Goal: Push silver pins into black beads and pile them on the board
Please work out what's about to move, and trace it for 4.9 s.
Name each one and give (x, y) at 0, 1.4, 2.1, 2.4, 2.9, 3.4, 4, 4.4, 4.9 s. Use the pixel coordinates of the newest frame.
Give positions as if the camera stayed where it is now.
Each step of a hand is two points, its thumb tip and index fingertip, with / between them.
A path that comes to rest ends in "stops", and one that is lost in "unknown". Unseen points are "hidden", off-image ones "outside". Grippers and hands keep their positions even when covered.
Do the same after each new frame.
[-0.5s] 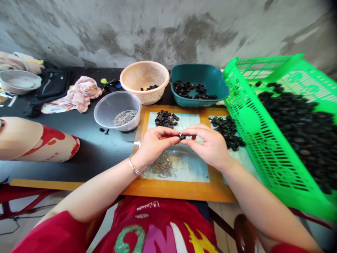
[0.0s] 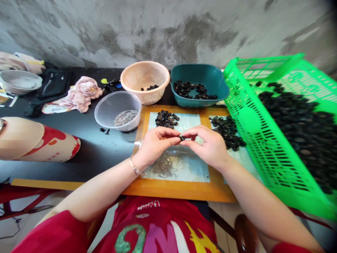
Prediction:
black bead: (182, 138) (179, 145) (181, 143) (185, 141) (184, 145) (252, 106) hidden hidden hidden
left hand: (181, 140)/(179, 134) (181, 139)/(177, 145) (182, 135)/(178, 147) (190, 154)/(185, 130) (191, 156)/(190, 142) (170, 130)/(170, 117) (167, 139)/(170, 137) (172, 139)/(175, 136) (173, 143)/(176, 140)
right hand: (180, 141)/(182, 137) (177, 148)/(176, 137) (177, 148)/(176, 142) (181, 146)/(180, 142) (180, 149)/(180, 147) (271, 106)/(246, 101) (167, 151)/(168, 152) (178, 138)/(178, 137) (180, 141)/(176, 139)

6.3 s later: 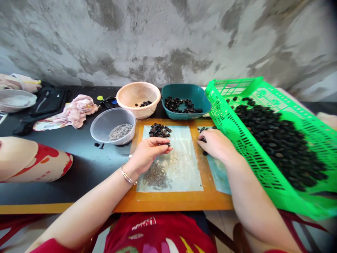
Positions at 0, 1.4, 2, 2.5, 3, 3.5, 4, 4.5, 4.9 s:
black bead: hidden (174, 146) (174, 147) (173, 153) (172, 155) (175, 155) (176, 154) (175, 150) hidden
left hand: (170, 147)/(169, 142) (172, 148)/(171, 144) (172, 150)/(170, 145) (175, 149)/(172, 152) (174, 151)/(169, 155) (176, 151)/(173, 158) (181, 163)/(178, 147) (178, 159)/(177, 143) (154, 139)/(155, 132)
right hand: (199, 141)/(200, 141) (175, 149)/(170, 142) (175, 149)/(171, 145) (169, 157)/(172, 150) (170, 160)/(163, 148) (172, 159)/(166, 150) (173, 158)/(170, 154) (172, 154)/(169, 149) (266, 109)/(240, 110)

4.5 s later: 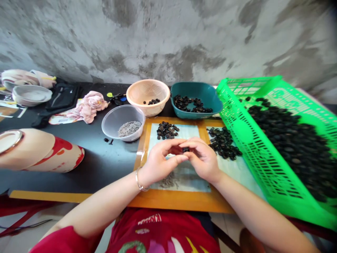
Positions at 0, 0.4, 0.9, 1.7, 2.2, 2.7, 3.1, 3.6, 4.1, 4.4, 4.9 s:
small black bead: hidden hidden hidden (174, 144) (177, 145) (177, 151) (179, 151) (177, 147) (178, 146) stops
left hand: (188, 158)/(187, 142) (162, 137)/(163, 130) (161, 145)/(166, 145) (174, 147)/(171, 145) (180, 147)/(179, 142) (178, 153)/(179, 152) (181, 154)/(178, 150) (181, 151)/(178, 144) stops
right hand: (181, 153)/(178, 148) (287, 110)/(257, 111) (165, 163)/(165, 164) (179, 147)/(178, 145) (182, 148)/(182, 142) (183, 153)/(178, 146) (182, 151)/(178, 144) (211, 147)/(210, 145) (189, 148)/(183, 143) (185, 149)/(183, 143) (187, 150)/(181, 143)

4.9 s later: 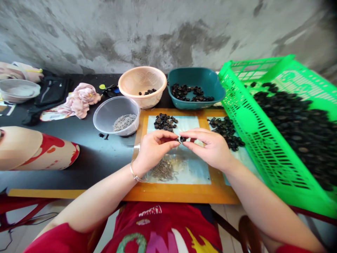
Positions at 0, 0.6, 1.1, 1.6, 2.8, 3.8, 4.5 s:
black bead: (183, 139) (182, 142) (182, 143) (180, 143) (180, 152) (182, 151) (184, 152)
left hand: (181, 143)/(177, 137) (182, 145)/(180, 140) (182, 146)/(180, 141) (180, 142)/(177, 141) (184, 146)/(178, 153) (184, 142)/(177, 154) (190, 158)/(188, 149)
right hand: (185, 142)/(179, 136) (186, 144)/(179, 141) (184, 145)/(179, 142) (182, 148)/(178, 140) (179, 156)/(171, 146) (179, 156)/(177, 151) (183, 155)/(179, 153)

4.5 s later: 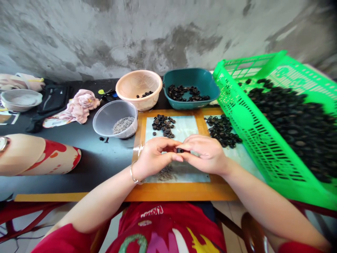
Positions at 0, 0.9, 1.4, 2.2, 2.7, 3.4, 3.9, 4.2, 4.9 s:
small black bead: hidden hidden (154, 134) (167, 138) (169, 143) (173, 137) (173, 139) stops
black bead: hidden hidden hidden hidden hidden hidden (200, 129) (180, 138) (180, 141)
left hand: (186, 157)/(185, 148) (160, 132)/(161, 130) (151, 131)/(157, 128) (167, 142)/(171, 138) (169, 146)/(171, 142) (175, 142)/(170, 136) (175, 143)/(173, 136) (176, 143)/(173, 137) (177, 145)/(174, 139)
right hand: (179, 153)/(176, 152) (247, 98)/(223, 104) (160, 150)/(153, 147) (171, 140)/(170, 137) (174, 144)/(171, 137) (203, 127)/(209, 127) (200, 131)/(198, 127) (181, 141)/(178, 136) (179, 143)/(179, 139)

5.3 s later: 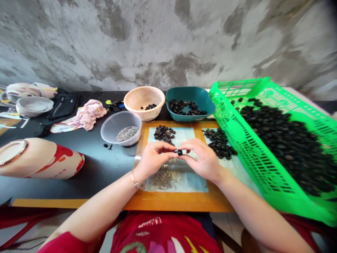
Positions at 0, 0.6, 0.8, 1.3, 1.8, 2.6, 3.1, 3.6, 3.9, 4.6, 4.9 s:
black bead: (180, 152) (180, 153) (179, 153) (177, 154) (180, 154) (179, 159) (179, 161) (180, 161) (182, 156) (182, 157) (220, 129)
left hand: (178, 155)/(175, 150) (180, 156)/(176, 151) (180, 156)/(176, 152) (178, 153)/(175, 154) (179, 155)/(179, 154) (181, 156)/(176, 160) (182, 158)/(177, 163) (183, 157)/(178, 163) (182, 156)/(182, 148) (184, 168)/(184, 149) (169, 142)/(169, 138)
right hand: (179, 155)/(177, 151) (179, 156)/(179, 152) (178, 156)/(180, 153) (178, 158)/(177, 152) (180, 157)/(180, 152) (179, 164)/(171, 151) (179, 167)/(171, 155) (178, 165)/(172, 158) (179, 160)/(176, 155) (180, 161)/(176, 155) (230, 129)/(218, 123)

